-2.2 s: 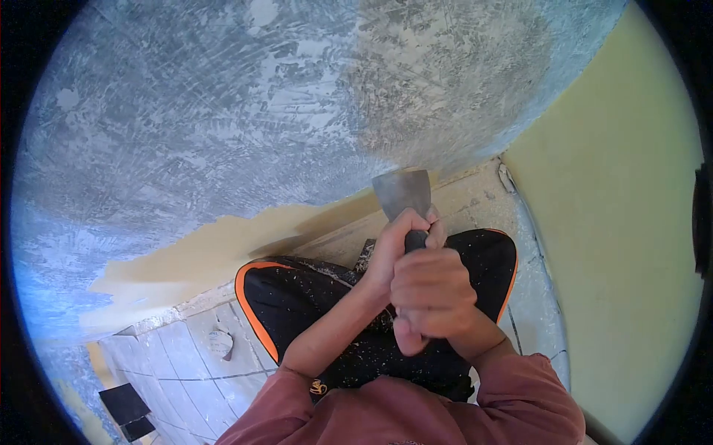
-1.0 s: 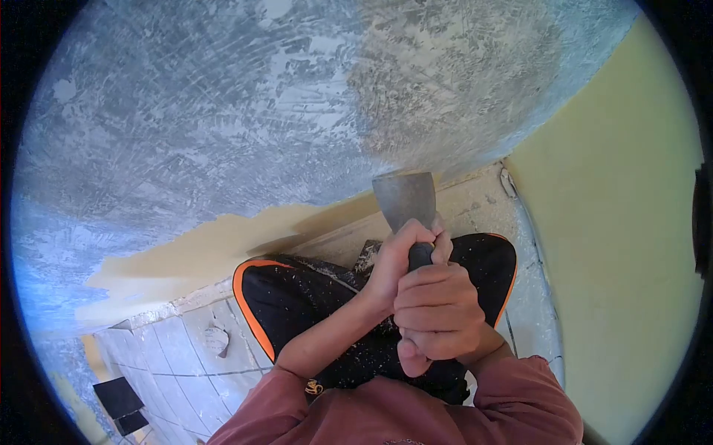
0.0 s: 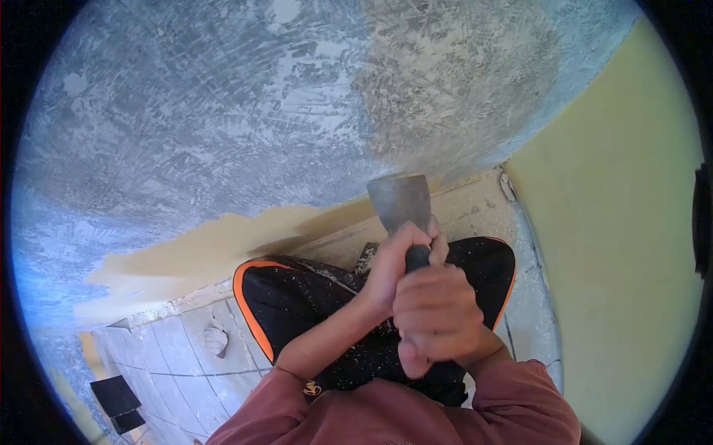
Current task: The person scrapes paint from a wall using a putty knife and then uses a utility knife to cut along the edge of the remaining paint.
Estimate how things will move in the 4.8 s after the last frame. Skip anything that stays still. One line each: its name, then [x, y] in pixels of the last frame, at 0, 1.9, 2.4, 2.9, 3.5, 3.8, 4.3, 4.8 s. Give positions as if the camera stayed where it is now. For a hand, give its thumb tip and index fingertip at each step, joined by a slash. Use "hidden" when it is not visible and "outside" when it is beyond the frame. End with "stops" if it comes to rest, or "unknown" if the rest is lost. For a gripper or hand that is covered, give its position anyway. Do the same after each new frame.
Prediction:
putty knife with black and yellow handle: [414, 245] [373, 262] [378, 235] [385, 231] [381, 237] [399, 249] [393, 264] [375, 259]
left hand: [422, 226]/[429, 231] [383, 246]/[393, 238] [390, 228]/[401, 224] [393, 227]/[398, 221] [375, 230]/[391, 235] [408, 248]/[416, 240] [380, 217]/[415, 243] [376, 218]/[380, 233]
right hand: [407, 331]/[419, 332] [381, 336]/[389, 341] [383, 297]/[387, 293] [390, 293]/[396, 293] [374, 256]/[380, 258] [408, 295]/[404, 279] [392, 282]/[394, 252] [376, 275]/[380, 251]

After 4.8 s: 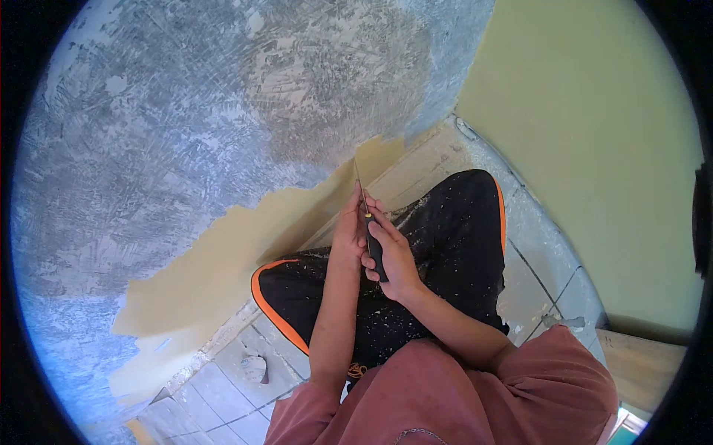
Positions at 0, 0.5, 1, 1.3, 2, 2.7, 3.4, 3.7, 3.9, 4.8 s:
putty knife with black and yellow handle: [369, 216] [361, 217] [359, 209] [362, 204] [415, 163] [354, 220] [355, 214] [351, 213] [350, 212] [433, 177]
left hand: [357, 182]/[366, 195] [351, 181]/[360, 196] [357, 172]/[361, 191] [361, 170]/[365, 187] [409, 141]/[416, 154] [349, 188]/[359, 192] [352, 179]/[361, 185] [352, 180]/[359, 184] [348, 175]/[356, 186] [409, 152]/[420, 152]
right hand: [373, 225]/[370, 208] [359, 228]/[360, 207] [356, 219]/[358, 198] [360, 213]/[360, 192] [416, 169]/[416, 154] [355, 232]/[355, 212] [357, 222]/[355, 203] [350, 222]/[351, 201] [348, 221]/[349, 200] [445, 212]/[448, 169]

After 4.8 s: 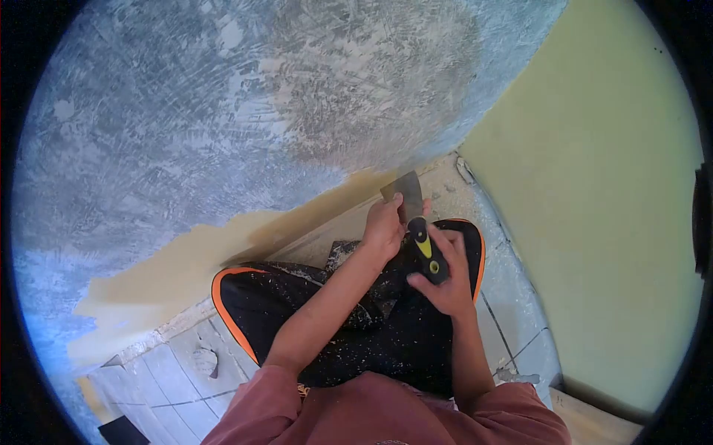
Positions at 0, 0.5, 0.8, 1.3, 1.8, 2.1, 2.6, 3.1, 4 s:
putty knife with black and yellow handle: [418, 227] [457, 176] [415, 198] [418, 216] [411, 213] [418, 217] [418, 216] [400, 213] [379, 214]
left hand: [399, 192]/[411, 193] [343, 207]/[350, 216] [344, 203]/[348, 211] [357, 213]/[364, 216] [344, 207]/[349, 211] stops
right hand: [420, 272]/[435, 226] [511, 195]/[508, 196] [440, 229]/[442, 230] [413, 246]/[417, 245] [424, 271]/[424, 265] [417, 254]/[422, 249] [413, 247]/[419, 242] [407, 261]/[412, 257] [392, 260]/[400, 261]

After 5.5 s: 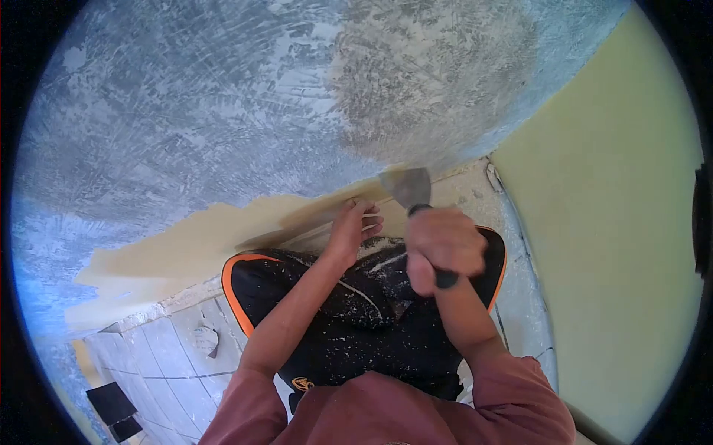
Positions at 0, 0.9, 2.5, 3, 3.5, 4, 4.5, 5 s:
putty knife with black and yellow handle: [420, 212] [440, 221] [458, 220] [442, 220] [434, 220] [428, 217] [439, 215] [453, 211]
right hand: [424, 261]/[434, 263] [428, 277]/[436, 271] [454, 262]/[457, 270] [412, 239]/[429, 242] [417, 275]/[425, 257] [423, 253]/[423, 248] [436, 256]/[441, 257] [451, 257]/[457, 253]

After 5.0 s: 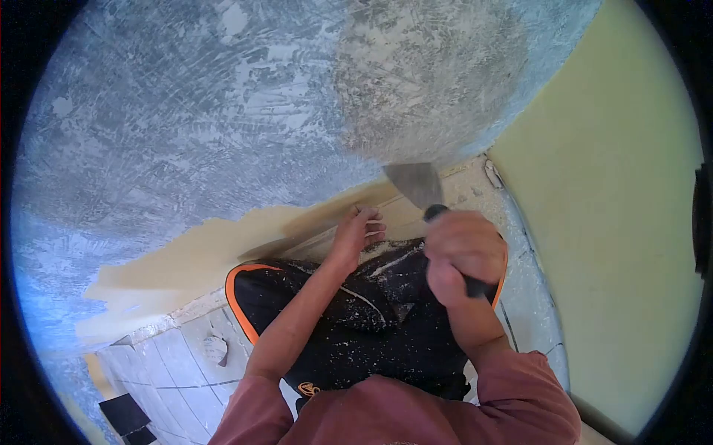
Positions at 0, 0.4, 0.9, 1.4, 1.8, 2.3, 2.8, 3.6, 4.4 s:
putty knife with black and yellow handle: [436, 214] [412, 209] [436, 210] [476, 211] [483, 211] [445, 197] [442, 197] [456, 201] [458, 200]
right hand: [434, 261]/[443, 256] [427, 250]/[433, 255] [454, 262]/[455, 258] [505, 280]/[504, 273] [474, 227]/[480, 232] [463, 210]/[468, 207] [462, 204]/[466, 209] [475, 229]/[470, 230] [477, 220]/[472, 220]

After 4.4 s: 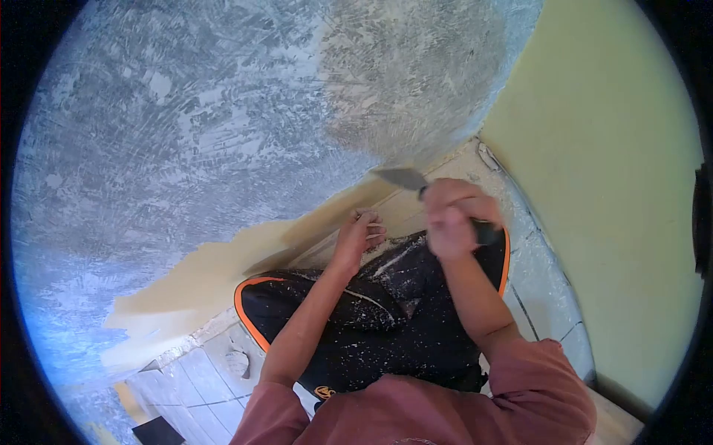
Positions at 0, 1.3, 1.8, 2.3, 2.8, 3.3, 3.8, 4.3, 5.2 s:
putty knife with black and yellow handle: [429, 195] [429, 194] [410, 202] [411, 203] [418, 198] [433, 189] [429, 193] [422, 196] [447, 161]
right hand: [451, 212]/[448, 213] [449, 217]/[451, 221] [422, 220]/[428, 228] [418, 225]/[425, 231] [419, 211]/[423, 218] [457, 210]/[459, 211] [458, 210]/[460, 214] [445, 212]/[452, 215] [502, 141]/[492, 130]

